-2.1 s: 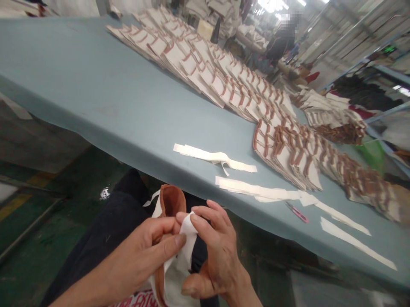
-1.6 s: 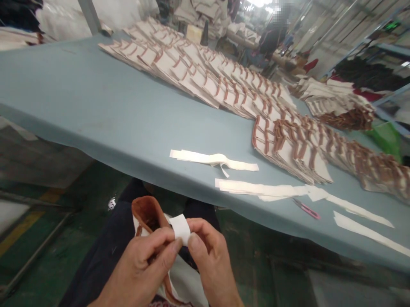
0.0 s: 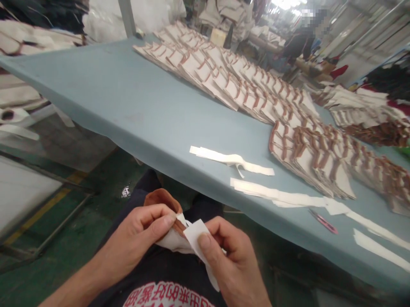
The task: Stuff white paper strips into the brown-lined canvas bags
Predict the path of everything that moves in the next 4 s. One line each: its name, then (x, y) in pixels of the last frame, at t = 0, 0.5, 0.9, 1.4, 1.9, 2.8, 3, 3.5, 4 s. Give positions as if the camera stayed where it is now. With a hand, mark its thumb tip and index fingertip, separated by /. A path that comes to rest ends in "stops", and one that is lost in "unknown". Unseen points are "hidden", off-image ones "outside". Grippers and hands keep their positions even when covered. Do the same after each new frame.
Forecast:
brown-lined canvas bag: (170, 223) (164, 230) (163, 229) (164, 228) (169, 219) (173, 219) (173, 223) (170, 226) (171, 227)
white paper strip: (199, 239) (183, 241) (181, 242) (181, 239) (183, 234) (186, 238) (190, 248) (187, 247) (186, 281)
left hand: (181, 217)/(176, 239) (185, 227)/(167, 251) (182, 228)/(169, 251) (177, 216)/(173, 241) (181, 234)/(178, 240) (179, 232)/(181, 238) (179, 232)/(181, 238) (177, 231)/(180, 234) (169, 245)/(180, 254)
right hand: (193, 236)/(193, 254) (182, 234)/(190, 260) (182, 236)/(191, 259) (182, 235)/(191, 252) (181, 231)/(191, 245) (184, 227)/(191, 243) (182, 225)/(187, 242) (187, 247)/(195, 243) (183, 247)/(179, 238)

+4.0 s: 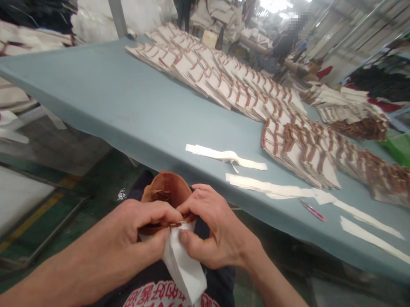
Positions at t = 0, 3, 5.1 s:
brown-lined canvas bag: (170, 217) (186, 233) (184, 240)
white paper strip: (186, 264) (191, 275) (189, 280)
left hand: (169, 234)/(179, 242) (173, 226)/(166, 247) (172, 237)/(163, 261)
right hand: (182, 234)/(177, 227) (180, 243)/(188, 247) (187, 249)/(193, 255)

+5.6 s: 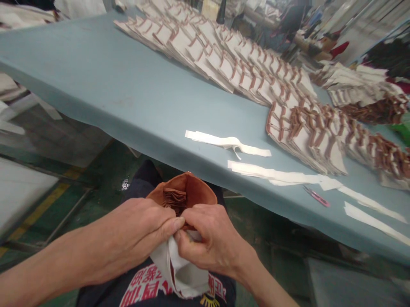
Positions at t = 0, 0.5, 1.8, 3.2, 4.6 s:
brown-lined canvas bag: (184, 226) (174, 222) (166, 216) (175, 199) (182, 200)
white paper strip: (183, 266) (180, 250) (171, 237) (170, 224) (169, 246)
left hand: (168, 224)/(168, 241) (182, 223)/(157, 244) (177, 213)/(150, 236) (175, 173)/(157, 192) (170, 225)/(144, 247)
right hand: (183, 231)/(192, 242) (185, 233)/(181, 219) (175, 236)/(180, 264) (172, 260)/(174, 257) (176, 216)/(192, 241)

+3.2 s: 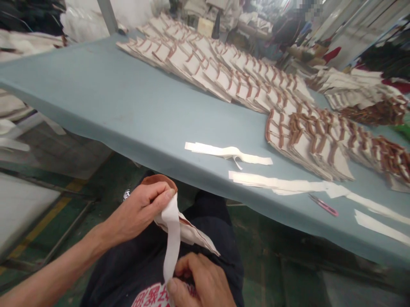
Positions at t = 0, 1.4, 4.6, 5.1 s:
brown-lined canvas bag: (176, 217) (183, 222) hidden hidden
white paper strip: (172, 243) (170, 277) hidden hidden
left hand: (175, 190)/(158, 209) (171, 254)/(144, 275) unknown
right hand: (175, 282)/(177, 279) (176, 247)/(194, 269) unknown

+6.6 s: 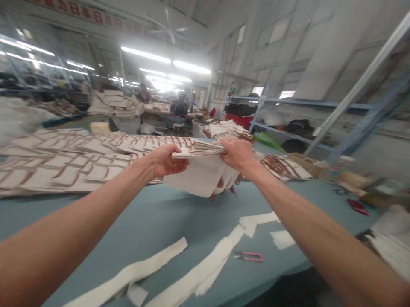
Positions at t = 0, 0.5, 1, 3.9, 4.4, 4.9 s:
stack of brown-trimmed canvas bags: (202, 165) outside outside outside stops
left hand: (185, 145)/(187, 151) outside outside unknown
right hand: (226, 152)/(224, 147) (16, 207)/(15, 204) outside unknown

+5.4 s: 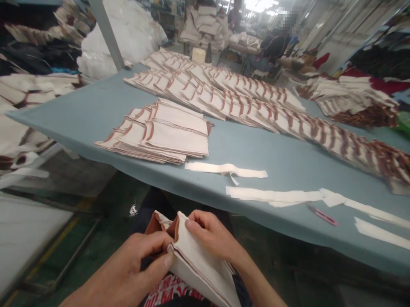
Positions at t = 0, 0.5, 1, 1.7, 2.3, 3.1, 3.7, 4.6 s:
brown-lined canvas bag: (193, 260) (189, 237) (192, 242) (179, 240) (181, 240) (198, 253) (197, 257) (194, 251)
left hand: (171, 253)/(167, 276) (189, 246)/(188, 266) (187, 250)/(188, 272) (180, 249)/(180, 267) (183, 243)/(185, 264) (188, 242)/(185, 263) (189, 246)/(191, 266) (187, 260)/(191, 283)
right hand: (183, 223)/(192, 233) (194, 247)/(200, 243) (185, 250)/(199, 251) (188, 246)/(191, 253) (190, 241)/(185, 245) (200, 243)/(198, 254) (198, 241)/(202, 247) (199, 254)/(205, 254)

